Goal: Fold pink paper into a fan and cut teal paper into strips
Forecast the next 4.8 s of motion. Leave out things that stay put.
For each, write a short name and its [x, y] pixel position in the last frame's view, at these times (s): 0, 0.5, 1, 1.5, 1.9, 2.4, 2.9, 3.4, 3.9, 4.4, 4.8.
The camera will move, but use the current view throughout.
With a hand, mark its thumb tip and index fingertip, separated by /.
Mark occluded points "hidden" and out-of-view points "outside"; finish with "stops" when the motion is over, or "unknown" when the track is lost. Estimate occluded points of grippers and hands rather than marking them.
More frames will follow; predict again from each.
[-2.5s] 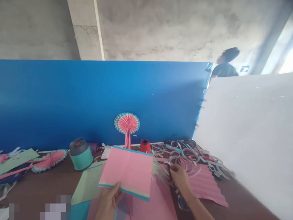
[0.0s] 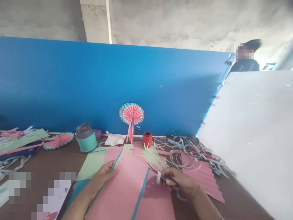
pink paper sheet with teal borders: [123, 191] [125, 190] [125, 189] [125, 189] [125, 189] [125, 188] [130, 186] [136, 186] [138, 187] [140, 185] [136, 182]
black-handled scissors: [164, 178] [164, 178] [164, 178] [164, 178] [164, 177] [166, 165] [172, 159] stops
left hand: [120, 170]/[123, 164] [120, 170]/[124, 166] [120, 170]/[124, 166] [120, 170]/[124, 167] [120, 170]/[124, 166] [121, 171]/[125, 165] [122, 174]/[127, 164] [128, 179]/[133, 168] [125, 166]/[124, 175] [121, 165]/[123, 171] [117, 163]/[117, 168]
right hand: [167, 183]/[161, 181] [167, 184]/[161, 182] [167, 184]/[162, 182] [167, 184]/[162, 182] [167, 183]/[162, 181] [164, 167]/[163, 163] [172, 161]/[173, 159] [156, 164]/[155, 171] [151, 168]/[157, 178] [149, 174]/[153, 179] [149, 178]/[149, 177]

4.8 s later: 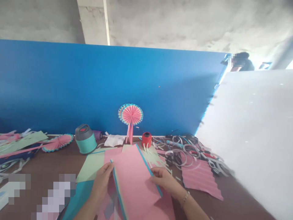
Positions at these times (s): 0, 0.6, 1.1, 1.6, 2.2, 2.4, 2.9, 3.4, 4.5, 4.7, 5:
pink paper sheet with teal borders: [136, 182] [140, 196] [143, 198] [143, 198] [144, 203] stops
long pale green paper strip: hidden hidden hidden hidden [156, 179] [150, 177] [144, 175] [143, 174] [143, 175] [143, 171] [140, 173]
left hand: [117, 163]/[117, 169] [123, 177]/[123, 166] [124, 185]/[128, 175] [126, 178]/[130, 172] [142, 182]/[153, 167] [144, 176]/[151, 176] [132, 172]/[131, 175] [129, 170]/[129, 172] [139, 172]/[139, 177] [134, 167]/[134, 171] [129, 168]/[127, 173]
right hand: [149, 178]/[148, 177] [158, 175]/[156, 182] [154, 166]/[153, 168] [156, 165]/[155, 168] [154, 183]/[152, 184] [157, 180]/[156, 180] [162, 180]/[157, 181] [159, 177]/[160, 181] [150, 178]/[146, 177] [151, 175]/[150, 175] [154, 177]/[156, 181]

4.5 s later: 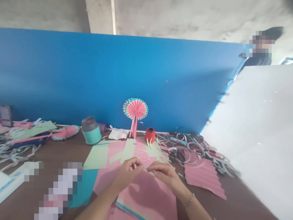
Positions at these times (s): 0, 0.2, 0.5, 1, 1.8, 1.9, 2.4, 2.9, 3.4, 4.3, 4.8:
long pale green paper strip: [146, 169] [146, 165] [143, 167] [142, 168] [141, 168] [141, 168] [142, 168] [141, 168] [141, 169] [142, 170] [140, 173]
left hand: [142, 166]/[142, 170] [137, 160]/[137, 164] [132, 161]/[130, 165] [128, 164]/[129, 167] [127, 164]/[128, 167] [126, 164]/[128, 167] [126, 165]/[128, 167] [126, 166]/[127, 164] [126, 166]/[128, 165] [145, 184]/[153, 175] [148, 193]/[150, 176]
right hand: [153, 172]/[149, 171] [154, 169]/[152, 169] [156, 172]/[158, 175] [156, 173]/[155, 173] [155, 173]/[156, 173] [156, 173]/[155, 173] [157, 173]/[156, 173] [157, 174]/[156, 173] [160, 175]/[159, 173] [164, 170]/[164, 173] [161, 170]/[161, 172]

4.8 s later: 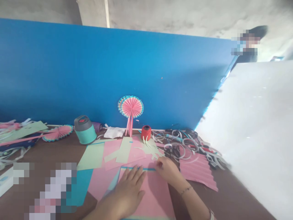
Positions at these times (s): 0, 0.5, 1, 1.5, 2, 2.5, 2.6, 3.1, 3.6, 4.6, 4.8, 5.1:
long pale green paper strip: [136, 170] [131, 173] [130, 174] [130, 174] [127, 175] [128, 174] [128, 174] [125, 174] stops
left hand: [144, 189]/[146, 173] [141, 192]/[148, 177] [141, 193]/[149, 178] [141, 197]/[149, 179] [141, 189]/[148, 180] [142, 188]/[150, 179] [142, 188]/[150, 180] [140, 186]/[148, 183] stops
right hand: [157, 166]/[157, 168] [155, 167]/[152, 170] [156, 167]/[154, 171] [161, 162]/[157, 162] [164, 157]/[161, 152] [163, 156]/[159, 151] [165, 154]/[160, 150] [162, 142]/[161, 143] [163, 140]/[161, 141] [154, 165]/[151, 167] [155, 161]/[151, 162] [159, 159]/[156, 158]

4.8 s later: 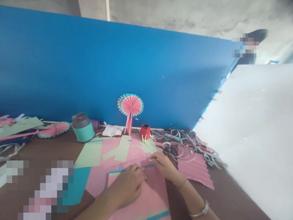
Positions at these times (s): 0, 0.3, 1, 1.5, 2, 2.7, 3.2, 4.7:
pink paper sheet with teal borders: [137, 193] [137, 193] [137, 193] [137, 193] [137, 194] [137, 193] [137, 193] [134, 188]
left hand: [139, 184]/[147, 182] [139, 184]/[148, 181] [139, 184]/[148, 181] [139, 183]/[148, 180] [140, 184]/[148, 181] [141, 184]/[148, 180] [142, 185]/[147, 181] [136, 173]/[142, 159]
right hand: [154, 160]/[149, 161] [157, 158]/[154, 157] [158, 162]/[158, 166] [153, 164]/[150, 167] [152, 165]/[150, 168] [154, 167]/[150, 168] [155, 167]/[151, 167] [152, 164]/[151, 165]

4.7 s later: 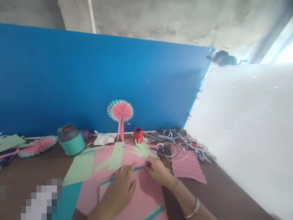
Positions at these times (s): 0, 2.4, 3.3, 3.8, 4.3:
pink paper sheet with teal borders: [130, 196] [129, 186] [128, 196] stops
long pale green paper strip: [113, 182] [120, 177] stops
left hand: [132, 180]/[137, 165] [139, 193]/[143, 187] [132, 194]/[144, 191] [135, 195]/[141, 194] [136, 195]/[141, 193]

